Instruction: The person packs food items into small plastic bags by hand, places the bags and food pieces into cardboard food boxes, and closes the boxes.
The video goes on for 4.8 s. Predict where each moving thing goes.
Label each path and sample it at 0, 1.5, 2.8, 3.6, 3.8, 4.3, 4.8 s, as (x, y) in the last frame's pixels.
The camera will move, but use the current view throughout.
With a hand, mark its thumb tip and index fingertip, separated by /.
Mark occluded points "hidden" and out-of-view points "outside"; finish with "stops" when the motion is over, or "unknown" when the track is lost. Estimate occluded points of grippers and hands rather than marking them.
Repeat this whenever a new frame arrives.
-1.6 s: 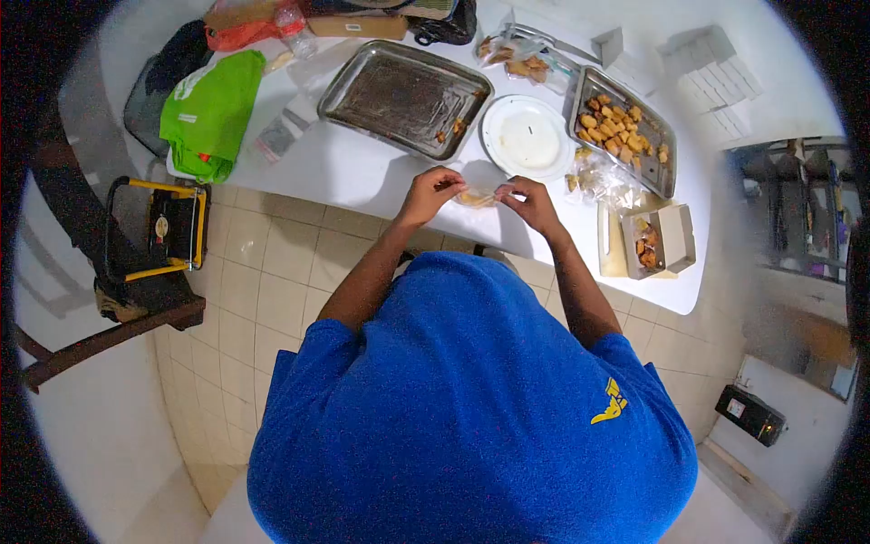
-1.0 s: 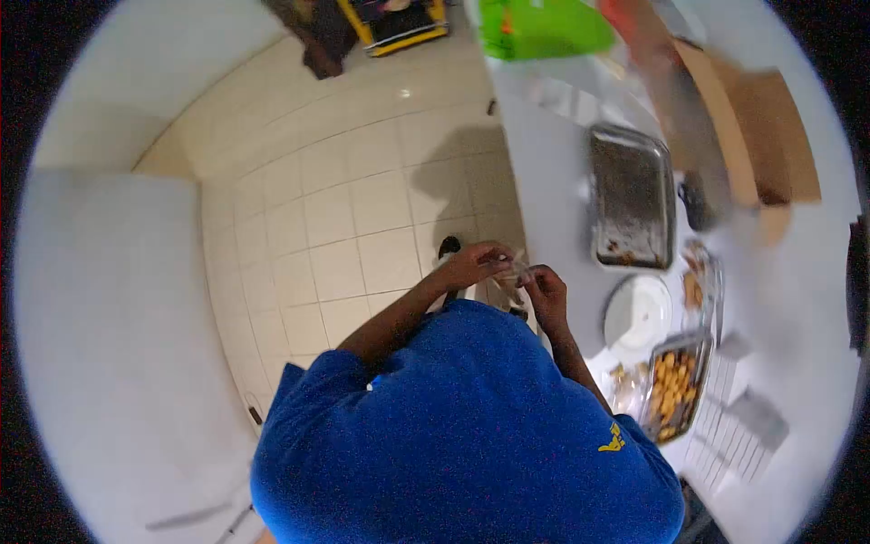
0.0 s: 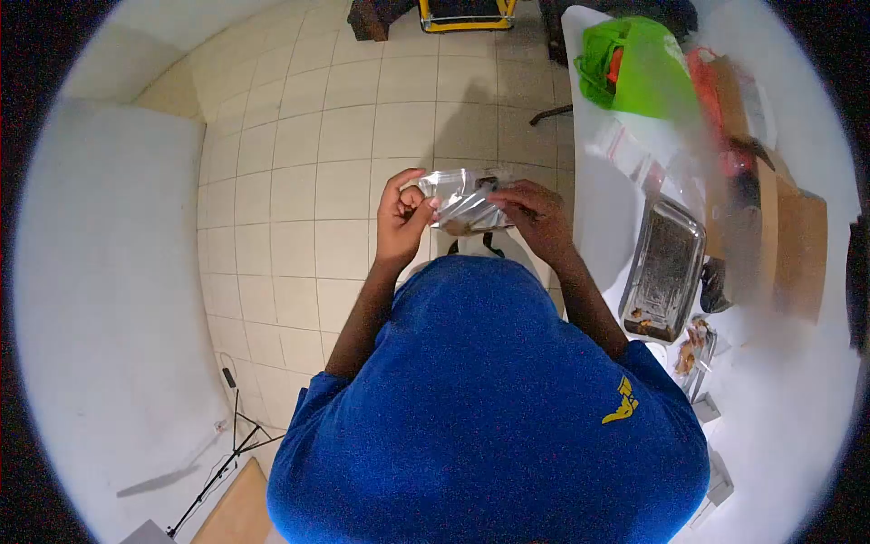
small clear plastic bag of food: (465, 201) (551, 76) (559, 83) (554, 93) (554, 100) (553, 95) (535, 79)
left hand: (435, 200)/(422, 170) (532, 85)/(525, 89) (541, 85)/(539, 92) (544, 94)/(549, 93) (540, 102)/(543, 106) (541, 88)/(544, 104) (522, 80)/(527, 97)
right hand: (501, 206)/(490, 198) (583, 81)/(576, 85) (584, 82)/(579, 89) (579, 90)/(554, 93) (578, 94)/(557, 105) (577, 89)/(558, 102) (547, 69)/(547, 77)

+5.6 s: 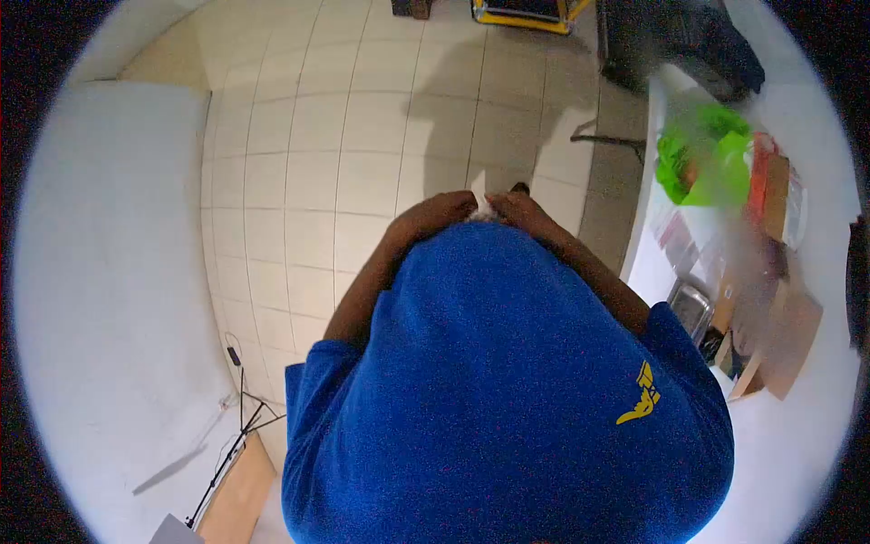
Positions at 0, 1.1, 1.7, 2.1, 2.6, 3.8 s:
small clear plastic bag of food: (483, 211) (475, 293) (593, 285) (610, 245) (616, 255) (601, 304)
left hand: (473, 211)/(473, 209) (474, 287)/(476, 285) (567, 289)/(570, 278) (609, 248)/(600, 247) (611, 256)/(602, 261) (588, 311)/(577, 280)
right hand: (486, 207)/(490, 206) (477, 289)/(474, 279) (598, 273)/(600, 262) (625, 269)/(612, 265) (626, 272)/(611, 271) (598, 302)/(595, 294)

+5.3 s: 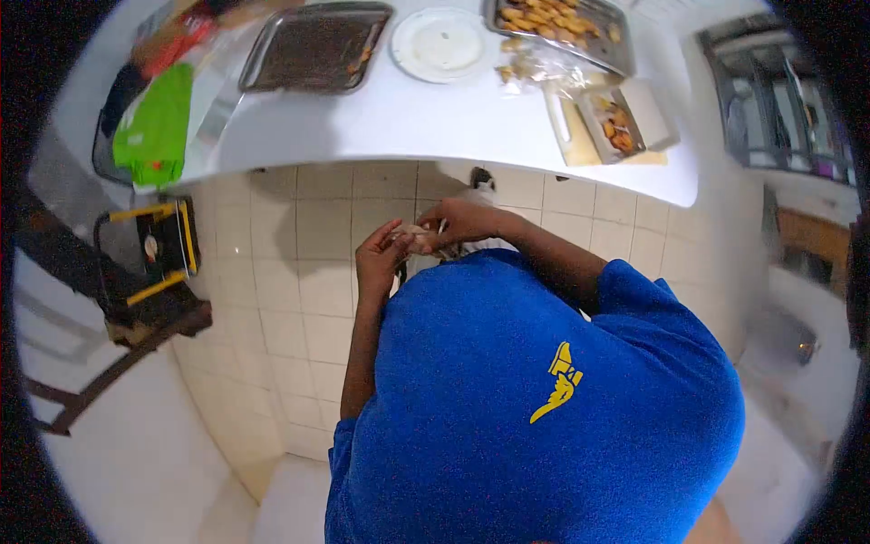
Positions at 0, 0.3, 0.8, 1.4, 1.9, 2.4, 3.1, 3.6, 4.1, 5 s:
small clear plastic bag of food: (419, 239) (560, 149) (616, 106) (641, 111) hidden hidden hidden hidden hidden hidden
white cardboard food box: (621, 121) (621, 121) (621, 121) (619, 129) (611, 128) (604, 124) (617, 125) (611, 100) outside outside
left hand: (407, 237)/(401, 222) (529, 150)/(524, 144) (602, 92)/(599, 83) (646, 73)/(639, 63) (580, 98)/(617, 98) (568, 107)/(568, 105) (597, 123)/(578, 119) (584, 124)/(568, 116) (453, 370)/(452, 370) (418, 293)/(419, 293)
right hand: (424, 246)/(425, 233) (561, 166)/(556, 162) (609, 115)/(614, 119) (664, 128)/(666, 133) (618, 185)/(636, 143) (621, 164)/(629, 140) (642, 159)/(649, 131) (646, 119)/(641, 104) outside outside

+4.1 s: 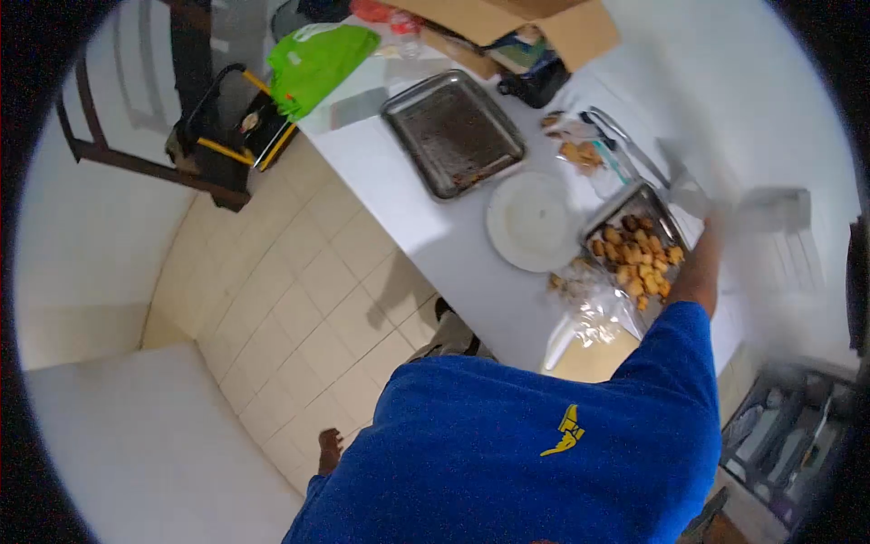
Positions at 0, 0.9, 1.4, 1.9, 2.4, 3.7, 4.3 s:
white cardboard food box: (693, 200) (709, 189) stops
left hand: (339, 424)/(339, 423) (364, 360)/(365, 360) (395, 425)/(398, 425) (407, 458)/(407, 453) (424, 484)/(422, 480) (409, 473)/(409, 467) (405, 467)/(399, 453)
right hand: (705, 204)/(716, 205) (721, 155)/(737, 138) (796, 237)/(821, 245) (790, 329)/(788, 329) (770, 305)/(767, 301) (769, 294)/(763, 291) (791, 312)/(778, 307)

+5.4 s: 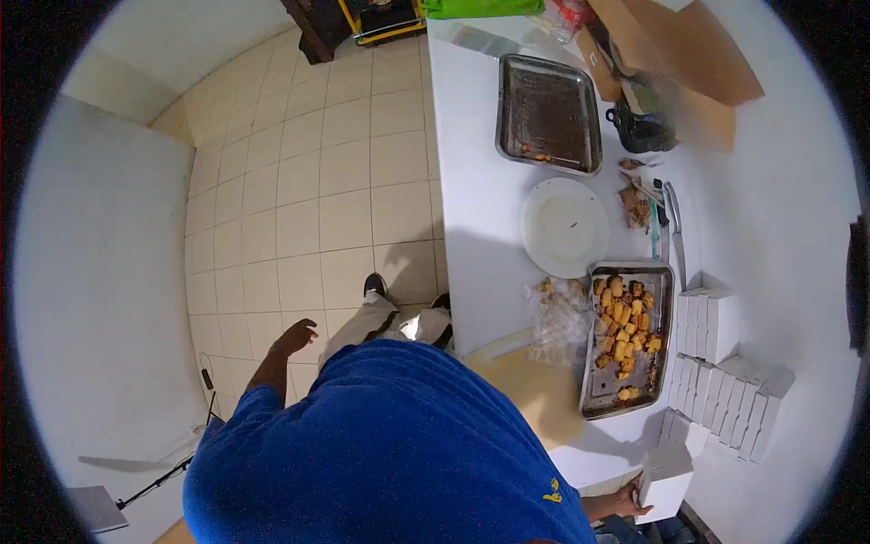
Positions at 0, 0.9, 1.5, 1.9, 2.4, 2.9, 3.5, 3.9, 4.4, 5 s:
white cardboard food box: (667, 484) (562, 439) (486, 242) (449, 198) (442, 181) (437, 223) (475, 434) (538, 427) (534, 420) (528, 420)
white cardboard food box: (651, 479) (546, 407) (457, 226) (416, 194) hidden hidden hidden hidden (508, 363) (494, 299)
white cardboard food box: (643, 476) (535, 393) (440, 218) (402, 189) hidden hidden hidden hidden hidden hidden
left hand: (309, 338)/(317, 327) (291, 312)/(298, 302) (282, 294)/(289, 289) (346, 210)/(354, 209) (398, 166)/(401, 167) (400, 201)/(408, 192) (454, 402)/(475, 373) (534, 402)/(536, 396) (498, 339)/(506, 336) (481, 258)/(493, 271)
right hand: (651, 502)/(655, 488) (553, 465)/(562, 438) (494, 272)/(498, 253) (462, 219)/(460, 213) (461, 202)/(471, 207) (447, 252)/(463, 253) (462, 451)/(470, 447) (521, 444)/(521, 439) (501, 432)/(553, 439) (488, 418)/(535, 434)

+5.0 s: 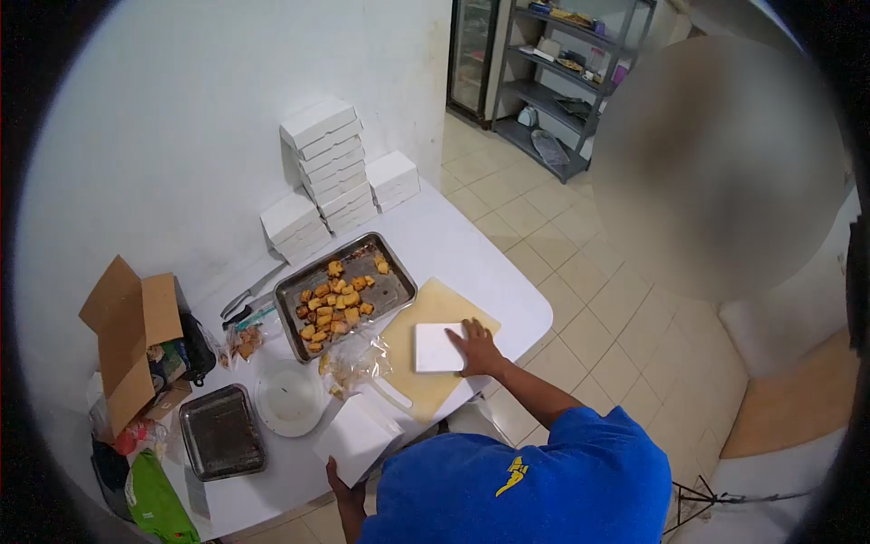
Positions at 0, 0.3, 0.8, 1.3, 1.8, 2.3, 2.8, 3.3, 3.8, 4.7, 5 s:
white cardboard food box: (439, 347) (473, 335) (492, 293) (475, 267) (461, 265) stops
white cardboard food box: (357, 438) (368, 428) (410, 389) (437, 354) (426, 362) (397, 378) (450, 323) (423, 353) (426, 336) stops
white cardboard food box: hidden hidden hidden hidden hidden (403, 402) (423, 365) hidden hidden hidden hidden
left hand: (329, 465)/(340, 448) (335, 453)/(343, 439) (382, 406)/(393, 395) (421, 369)/(427, 363) (405, 382)/(410, 387) (373, 398)/(375, 386) (409, 381)/(390, 368) (415, 384)/(386, 342) (421, 379)/(389, 349) (359, 398)/(339, 380) (347, 400)/(340, 391)
right hand: (461, 377)/(448, 331) (484, 369)/(489, 324) (501, 324)/(505, 283) (482, 296)/(486, 256) (451, 342)/(426, 309) (435, 387)/(402, 357) (457, 348)/(459, 327) (451, 375)/(434, 337) (442, 299)/(442, 305) (468, 301)/(464, 294) (440, 352)/(436, 347)

